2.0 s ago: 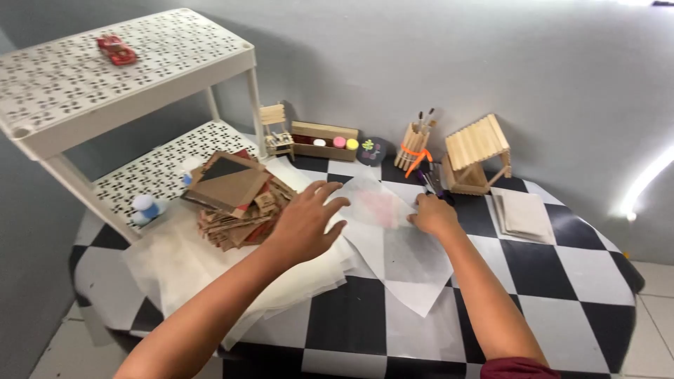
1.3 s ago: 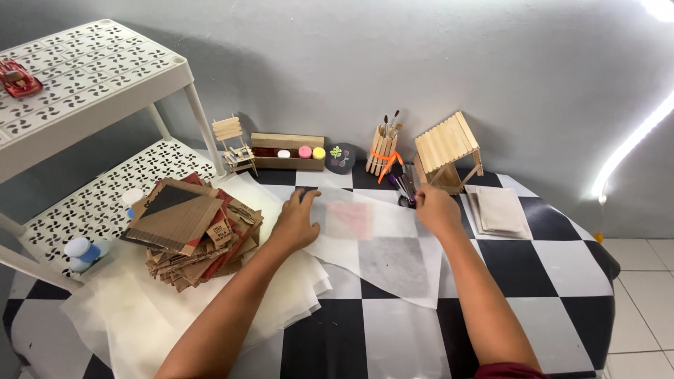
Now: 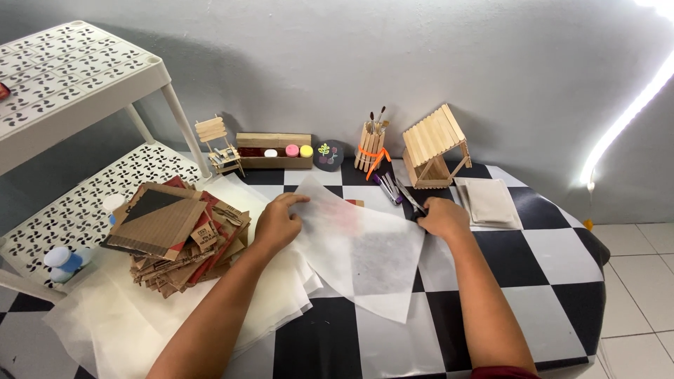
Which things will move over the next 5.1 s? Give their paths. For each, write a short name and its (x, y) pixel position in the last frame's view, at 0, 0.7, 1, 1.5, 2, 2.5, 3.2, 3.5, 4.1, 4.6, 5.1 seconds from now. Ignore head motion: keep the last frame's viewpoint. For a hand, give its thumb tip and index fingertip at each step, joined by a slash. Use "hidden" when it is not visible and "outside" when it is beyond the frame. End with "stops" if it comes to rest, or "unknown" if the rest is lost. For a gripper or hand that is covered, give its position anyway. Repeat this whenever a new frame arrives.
black-handled scissors: (415, 204) (438, 204) (396, 204) (407, 217) (384, 202) (375, 215) (448, 187) (416, 192) (402, 207) (408, 200) (418, 228)
translucent white sheet: (360, 247) (351, 241) (354, 248) (381, 263) (372, 249) (372, 249) (353, 212) (361, 229) (362, 252) (335, 211) (331, 205)
left hand: (292, 221)/(307, 201) (288, 211)/(299, 199) (288, 206)/(300, 203) (327, 234)/(326, 206) (317, 224)/(319, 217) (326, 213)/(339, 203) (306, 191)/(311, 169) (320, 225)/(325, 201) (328, 240)/(324, 213) (310, 215)/(320, 178) (305, 209)/(301, 173)
right hand: (420, 217)/(426, 206) (427, 207)/(426, 202) (380, 209)/(389, 190) (392, 226)/(400, 208) (387, 222)/(386, 203) (381, 224)/(375, 213) (424, 196)/(430, 176) (400, 198)/(400, 189) (383, 222)/(392, 192) (403, 219)/(396, 196) (419, 246)/(409, 236)

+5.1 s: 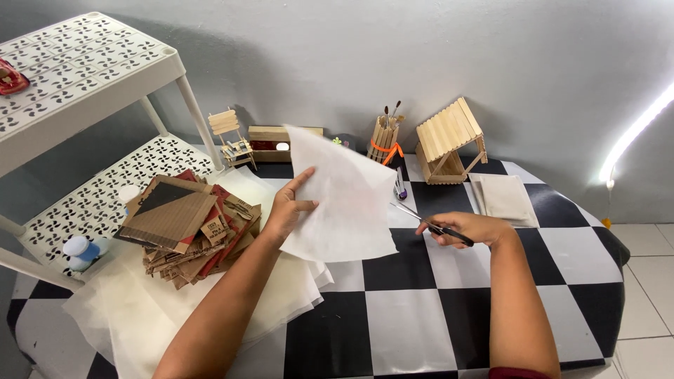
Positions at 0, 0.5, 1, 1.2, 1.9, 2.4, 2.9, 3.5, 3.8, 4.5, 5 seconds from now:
black-handled scissors: (430, 224) (431, 228) (423, 233) (422, 232) (418, 230) (410, 231) (408, 229) (402, 235) (400, 235) (397, 237) (392, 238)
translucent white sheet: (342, 200) (352, 211) (350, 212) (350, 212) (349, 215) (353, 221) (353, 215) (357, 233) (359, 238) (362, 238) (364, 247)
left hand: (316, 204)/(312, 167) (324, 216)/(328, 172) (322, 214)/(325, 173) (323, 215)/(325, 173) (323, 215)/(325, 174) (328, 218)/(330, 176) (329, 222)/(333, 178) (339, 231)/(345, 187) (340, 233)/(347, 190) (343, 236)/(351, 193) (351, 242)/(359, 198)
right hand: (432, 243)/(420, 233) (431, 247)/(426, 237) (422, 254)/(420, 245) (421, 253)/(421, 244) (422, 256)/(420, 247) (412, 253)/(411, 247) (412, 256)/(416, 245) (405, 257)/(407, 250) (401, 257)/(404, 252) (397, 259)/(405, 252) (394, 261)/(396, 252)

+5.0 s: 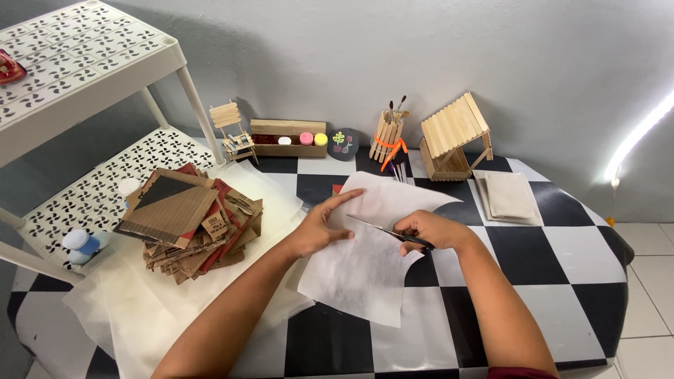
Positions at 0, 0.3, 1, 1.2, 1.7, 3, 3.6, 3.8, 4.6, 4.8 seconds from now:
black-handled scissors: (394, 234) (394, 233) (389, 235) (388, 235) (386, 234) (409, 223) (429, 194) (426, 191) (415, 199) (415, 199)
translucent white sheet: (366, 242) (358, 239) (367, 242) (367, 242) (369, 243) (354, 195) (354, 195) (354, 195) (367, 197) (362, 195)
translucent white sheet offcut: hidden hidden hidden hidden hidden (339, 256) (337, 257) (336, 258) (318, 261) (316, 261)
red and brown cardboard square: (351, 201) (351, 201) (351, 201) (351, 201) (351, 201) (351, 201) (351, 201) (351, 201) (377, 200) (375, 201)
left hand: (353, 237)/(362, 192) (344, 229)/(352, 186) (356, 240)/(363, 190) (357, 240)/(364, 191) (358, 242)/(364, 192) (316, 210)/(322, 192) (314, 205)/(311, 201) (319, 206)/(311, 206) (301, 217)/(290, 208) (313, 209)/(306, 209)
right hand: (396, 256)/(398, 247) (396, 256)/(403, 248) (391, 257)/(397, 250) (390, 258)/(398, 251) (389, 260)/(399, 251) (417, 256)/(410, 216) (431, 210)/(439, 206) (433, 209)/(435, 203) (388, 207)/(389, 208) (374, 212)/(371, 205)

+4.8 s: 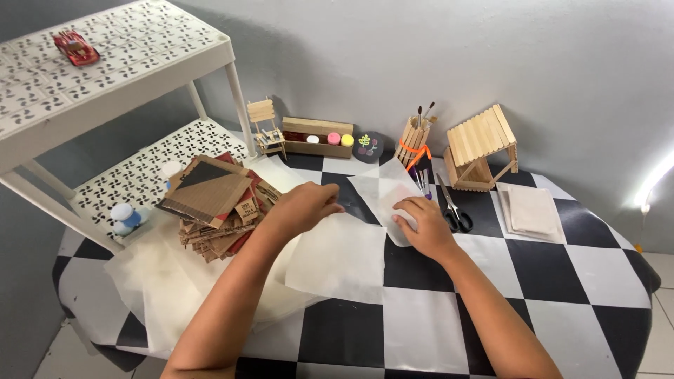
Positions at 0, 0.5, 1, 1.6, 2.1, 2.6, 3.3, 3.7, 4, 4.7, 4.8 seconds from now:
translucent white sheet: (388, 198) (391, 206) (391, 206) (391, 206) (391, 206) (376, 175) (345, 189) (359, 197) (359, 195) (365, 195) (367, 195)
translucent white sheet offcut: (337, 258) (306, 272) (287, 297) (222, 301) (223, 298) hidden hidden hidden hidden hidden hidden
red and brown cardboard square: (400, 204) (397, 208) (397, 208) (397, 208) (397, 208) (397, 208) (397, 208) (397, 208) (397, 208) (418, 203) (419, 204)
pile of white sheets: (214, 268) (214, 268) (214, 268) (222, 271) (228, 269) (222, 268) stops
left hand: (338, 208)/(331, 207) (278, 237)/(280, 242) (227, 278)/(244, 281) (181, 268)/(194, 265) (156, 260)/(169, 252) (320, 240)/(326, 216) (324, 203)/(316, 164) (339, 210)/(331, 169) (339, 208)/(329, 173) (342, 208)/(334, 173) (346, 208)/(340, 174)
right hand: (396, 217)/(393, 210) (337, 240)/(335, 224) (299, 242)/(296, 234) (285, 268)/(279, 265) (299, 259)/(290, 252) (372, 206)/(376, 203) (384, 172)/(378, 171) (375, 176)/(370, 164) (391, 167)/(390, 159) (406, 222)/(423, 191) (409, 225)/(426, 195)

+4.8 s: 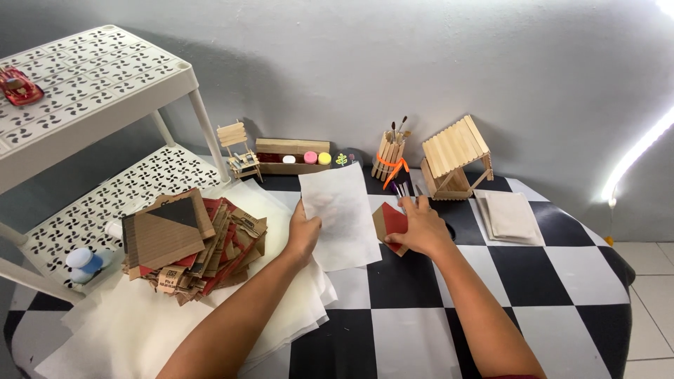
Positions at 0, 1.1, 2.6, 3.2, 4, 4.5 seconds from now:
black-handled scissors: (449, 230) (449, 230) (435, 223) (447, 227) (437, 228) (438, 229)
translucent white sheet: (340, 218) (348, 221) (355, 221) (360, 228) (364, 236) (365, 236)
red and brown cardboard square: (392, 227) (350, 221) (355, 220) (358, 227) (359, 233) (359, 233)
left hand: (322, 230)/(313, 194) (343, 217)/(332, 195) (343, 217)/(333, 193) (348, 224)/(341, 197) (354, 232)/(350, 202) (354, 231)/(350, 202)
right hand: (387, 241)/(402, 209) (370, 228)/(372, 218) (438, 236)/(445, 228) (450, 242)/(436, 228) (444, 247)/(429, 231) (444, 248)/(430, 232)

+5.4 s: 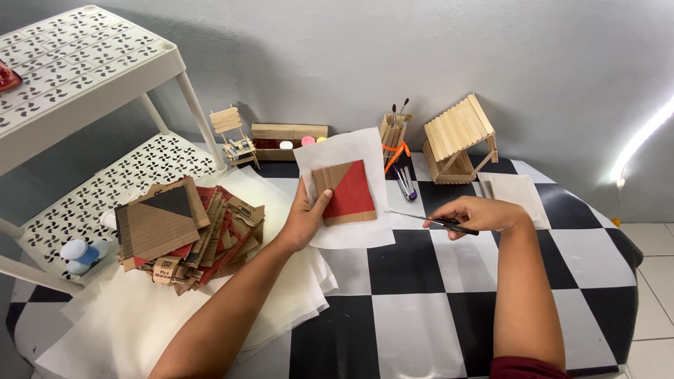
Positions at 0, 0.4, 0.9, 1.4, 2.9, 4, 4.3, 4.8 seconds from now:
black-handled scissors: (436, 222) (430, 229) (429, 228) (443, 220) (349, 243) (354, 238) (397, 210) (411, 202)
translucent white sheet: (345, 189) (348, 194) (347, 194) (339, 184) (299, 158) (304, 158) (324, 164) (362, 188)
red and brown cardboard square: (344, 193) (347, 196) (346, 197) (339, 188) (300, 156) (305, 157) (324, 165) (368, 191)
left hand: (334, 188)/(319, 164) (339, 191)/(324, 166) (336, 191)/(323, 167) (328, 183)/(308, 161) (300, 172)/(289, 172) (302, 174)/(295, 172) (318, 183)/(312, 178) (368, 208)/(344, 194)
right hand: (441, 241)/(425, 227) (441, 248)/(427, 235) (441, 247)/(425, 233) (440, 243)/(423, 224) (339, 241)/(335, 257) (337, 244)/(343, 252) (379, 211)/(374, 207) (373, 201)/(390, 187)

